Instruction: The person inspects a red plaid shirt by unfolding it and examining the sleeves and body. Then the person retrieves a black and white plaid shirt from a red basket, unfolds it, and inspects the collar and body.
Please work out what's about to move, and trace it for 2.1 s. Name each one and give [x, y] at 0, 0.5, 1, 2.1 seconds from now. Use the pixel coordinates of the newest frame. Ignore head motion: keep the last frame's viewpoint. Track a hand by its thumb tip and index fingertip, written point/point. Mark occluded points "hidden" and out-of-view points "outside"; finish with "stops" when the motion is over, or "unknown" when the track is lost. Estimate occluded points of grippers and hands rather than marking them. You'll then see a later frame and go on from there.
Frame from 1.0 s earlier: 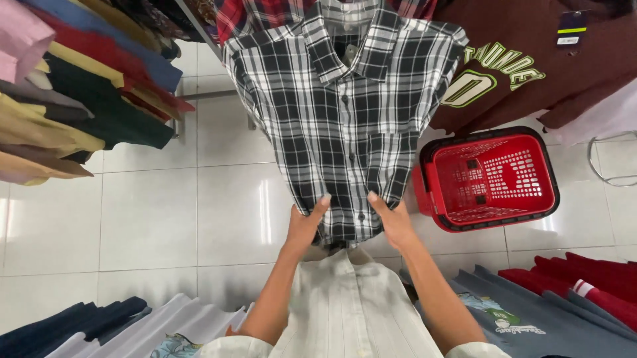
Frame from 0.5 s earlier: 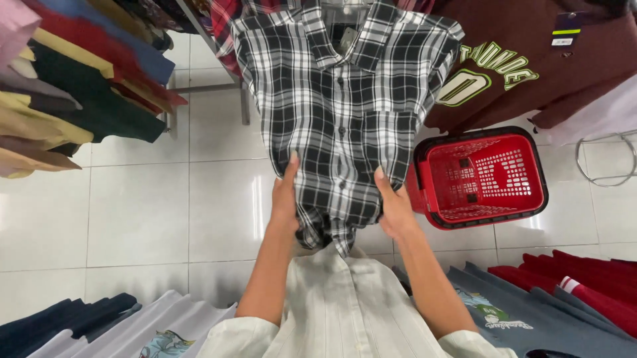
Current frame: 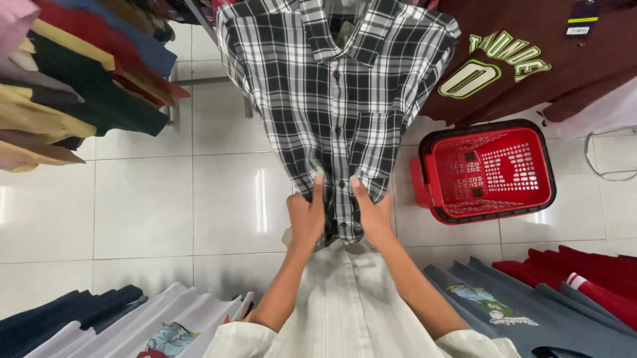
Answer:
left hand: [315, 177]/[310, 217] [320, 191]/[308, 172] [336, 184]/[334, 216] [313, 192]/[315, 175]
right hand: [359, 175]/[386, 183] [388, 200]/[385, 167] [356, 182]/[365, 216] [380, 176]/[384, 197]

